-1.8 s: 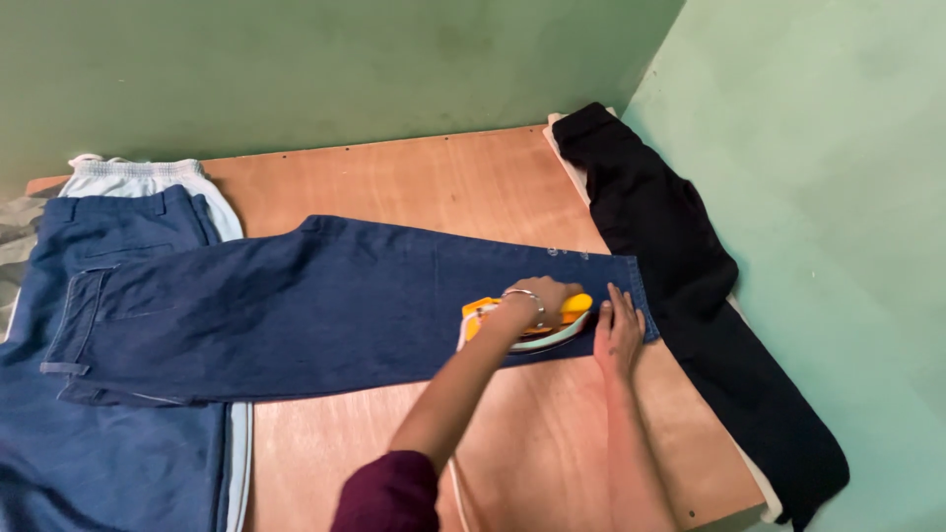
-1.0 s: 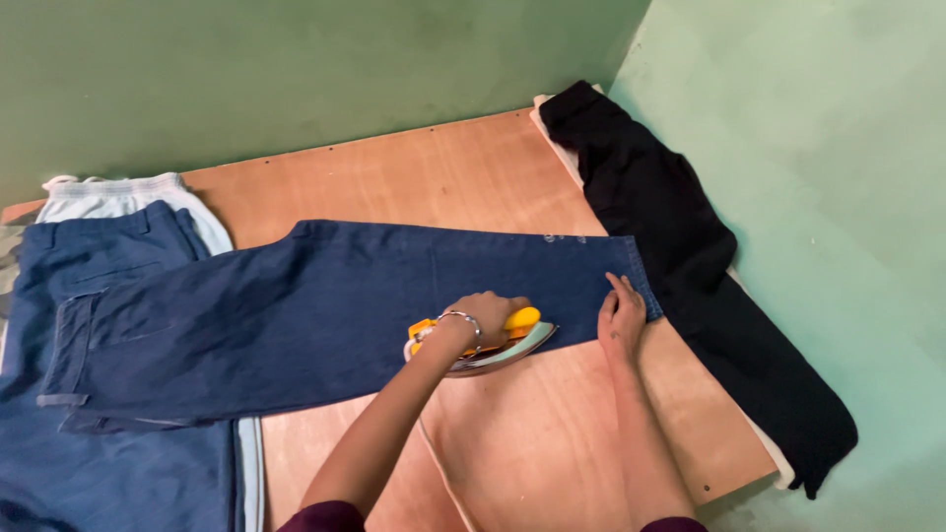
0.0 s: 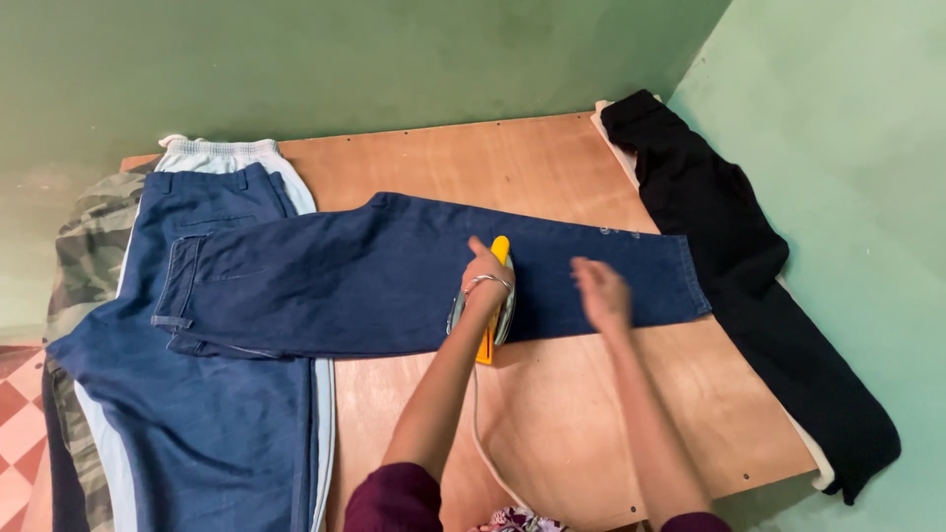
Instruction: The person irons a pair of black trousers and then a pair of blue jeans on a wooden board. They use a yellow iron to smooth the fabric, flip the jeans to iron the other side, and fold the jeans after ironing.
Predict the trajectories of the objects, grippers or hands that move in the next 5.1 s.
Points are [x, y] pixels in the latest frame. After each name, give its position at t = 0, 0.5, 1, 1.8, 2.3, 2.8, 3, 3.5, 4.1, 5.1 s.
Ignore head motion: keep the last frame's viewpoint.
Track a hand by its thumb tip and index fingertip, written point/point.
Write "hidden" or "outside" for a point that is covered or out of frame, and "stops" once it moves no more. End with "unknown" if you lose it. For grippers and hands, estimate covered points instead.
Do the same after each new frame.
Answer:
yellow clothes iron: [488, 300] [486, 301] [491, 248] [456, 262] [445, 265] [430, 265] [434, 250] [431, 246] [423, 249] [404, 256]
left hand: [504, 269]/[468, 237] [449, 310]/[422, 280] [448, 318]/[430, 289] [424, 312]/[399, 281] [424, 310]/[397, 280] [424, 312]/[394, 280] [423, 312]/[394, 280] [422, 310]/[394, 278] [422, 312]/[394, 280] [366, 269]/[352, 258]
right hand: [580, 262]/[578, 269] [471, 262]/[469, 277] [472, 211]/[487, 222] [429, 231]/[450, 237] [417, 248]/[434, 250] [400, 246]/[418, 239] [407, 215]/[432, 220] [407, 207]/[432, 213] [395, 217]/[419, 229] [369, 230]/[396, 240]

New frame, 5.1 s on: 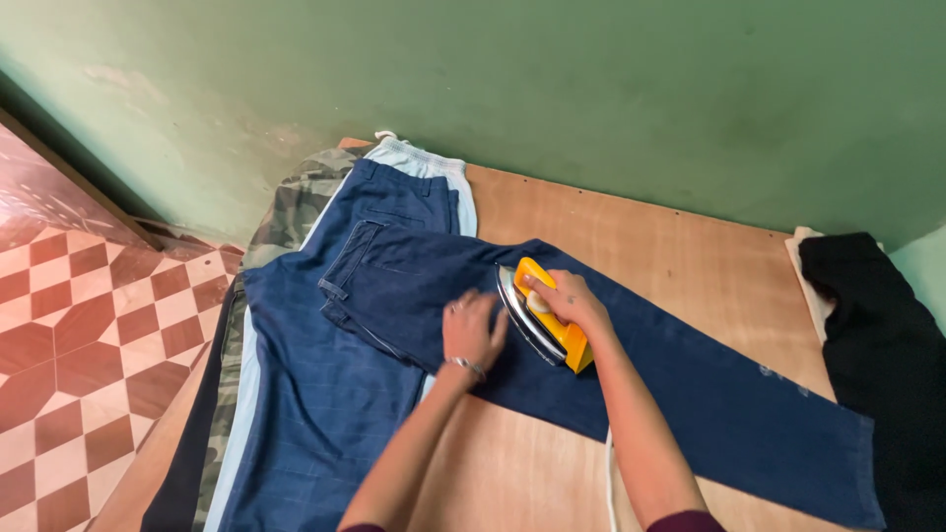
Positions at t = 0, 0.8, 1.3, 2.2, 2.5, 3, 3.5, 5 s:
yellow clothes iron: [544, 315] [503, 311] [523, 303] [528, 305] [469, 285] [462, 286] [432, 275] [420, 313]
left hand: [506, 313]/[496, 297] [431, 272]/[407, 239] [431, 272]/[407, 241] [426, 281]/[412, 251] [387, 297]/[369, 263] [390, 292]/[368, 260] [389, 290]/[356, 258] [336, 285]/[311, 262]
right hand: [523, 278]/[541, 295] [493, 272]/[504, 288] [505, 263]/[526, 271] [504, 263]/[517, 285] [446, 253]/[465, 262] [438, 264]/[453, 265] [400, 253]/[420, 257] [383, 294]/[402, 294]

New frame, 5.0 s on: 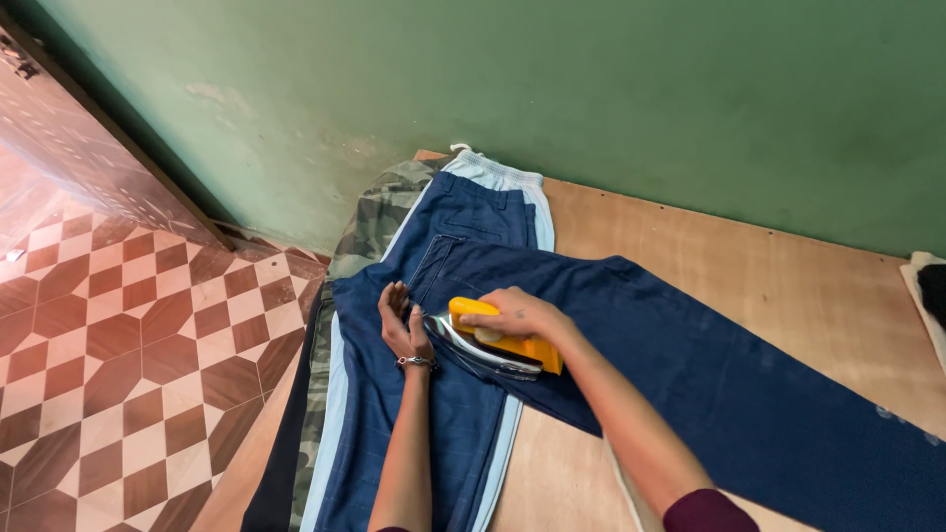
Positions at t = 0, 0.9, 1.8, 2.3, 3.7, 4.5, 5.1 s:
yellow clothes iron: [497, 338] [515, 337] [540, 351] [594, 409] [589, 372] [586, 327] [649, 418]
left hand: [414, 306]/[391, 281] [451, 314]/[450, 313] [476, 314]/[469, 303] [487, 328]/[484, 306] [529, 363]/[506, 332] [569, 382]/[549, 349] [558, 380]/[551, 352]
right hand: [463, 319]/[477, 317] [491, 302]/[512, 303] [510, 327]/[524, 330] [571, 390]/[578, 383] [567, 333]/[588, 336] [572, 279]/[592, 293] [621, 387]/[638, 403]

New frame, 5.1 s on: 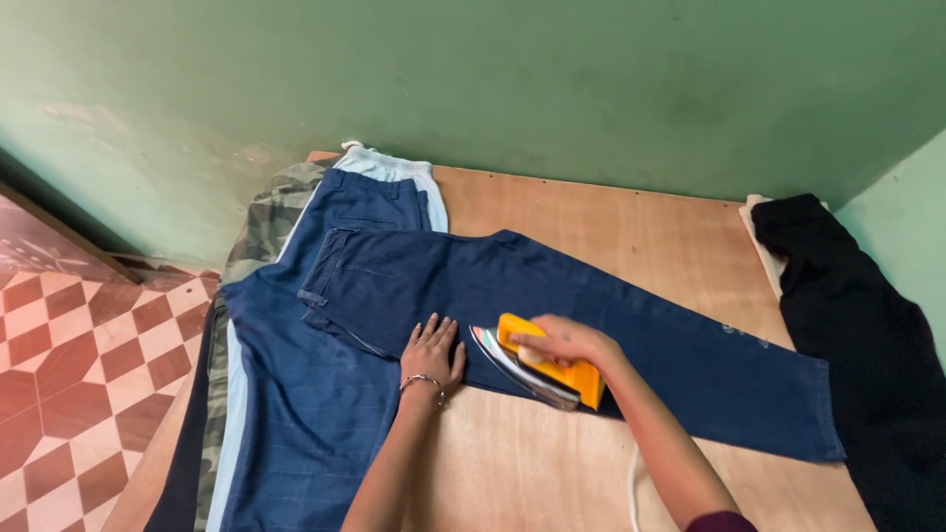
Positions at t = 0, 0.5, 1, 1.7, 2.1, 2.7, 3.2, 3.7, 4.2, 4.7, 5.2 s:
yellow clothes iron: [540, 362] [581, 354] [570, 296] [566, 287] [602, 340] [650, 345] [732, 361] [799, 412] [814, 423] [859, 416] [779, 453]
left hand: [462, 346]/[454, 322] [529, 336]/[506, 302] [529, 344]/[506, 313] [529, 340]/[506, 310] [583, 370]/[562, 331] [631, 371]/[602, 326] [656, 387]/[636, 348] [697, 402]/[668, 356] [694, 399]/[669, 352] [693, 398]/[666, 352] [673, 395]/[667, 364]
right hand: [511, 339]/[531, 351] [555, 318]/[580, 328] [556, 254]/[572, 279] [551, 247]/[565, 268] [583, 303]/[603, 312] [640, 302]/[654, 323] [733, 309]/[739, 336] [799, 362]/[815, 383] [812, 374]/[829, 401] [876, 372]/[887, 404] [759, 411]/[759, 421]

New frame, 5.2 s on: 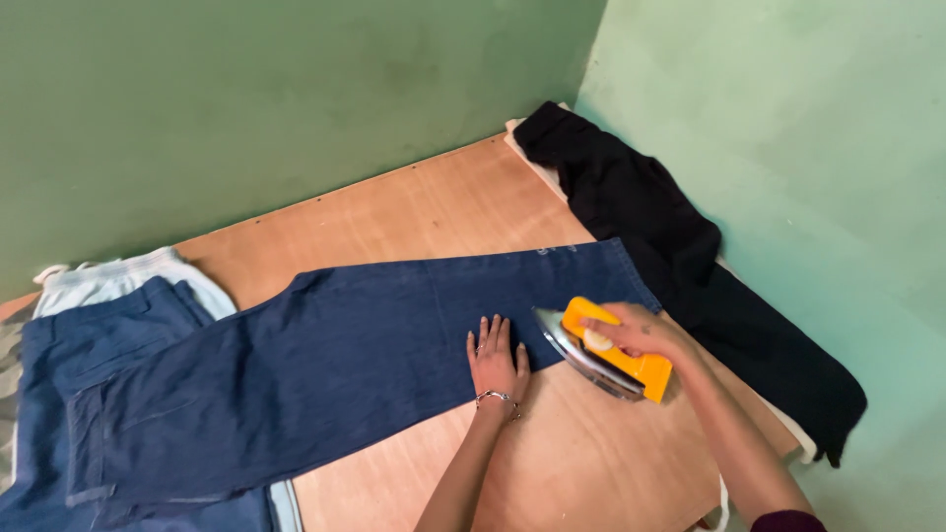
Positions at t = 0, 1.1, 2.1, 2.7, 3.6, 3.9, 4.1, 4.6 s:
yellow clothes iron: [606, 352] [335, 426] outside outside outside outside outside outside
dark blue jeans: [370, 352] [370, 352] [370, 352] [370, 352] [399, 408] [416, 380] [389, 356] [389, 356]
left hand: [520, 344]/[504, 319] [340, 393]/[331, 387] outside [327, 451]/[316, 442] [173, 487]/[155, 487] [167, 335]/[146, 351] [129, 416]/[103, 421] outside
right hand: [582, 322]/[588, 327] [334, 351]/[336, 358] [414, 406]/[415, 378] [500, 374]/[497, 367] [624, 326]/[626, 327] [560, 234]/[567, 244] [512, 249]/[520, 256] [413, 381]/[420, 377]

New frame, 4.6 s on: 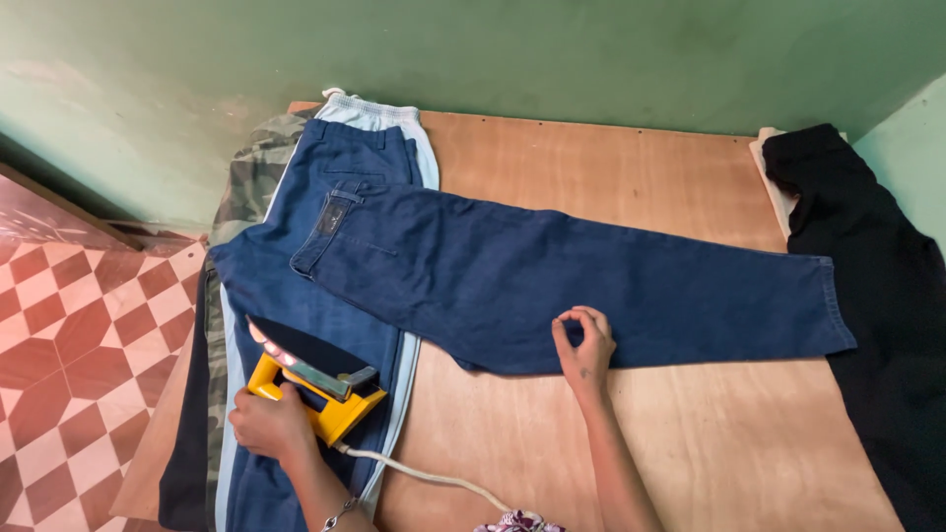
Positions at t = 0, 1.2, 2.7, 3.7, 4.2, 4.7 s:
yellow clothes iron: [313, 387] [667, 294] [753, 309] [807, 306] [802, 334] [789, 304]
left hand: [289, 386]/[248, 396] [706, 282]/[728, 260] [837, 317]/[799, 296] [896, 308]/[865, 291] [890, 342]/[870, 322] [861, 284]/[847, 275]
right hand: [558, 321]/[565, 321] [838, 329]/[876, 335] [864, 331]/[876, 349] [900, 341]/[885, 350] [941, 359]/[942, 359] [862, 341]/[867, 336]

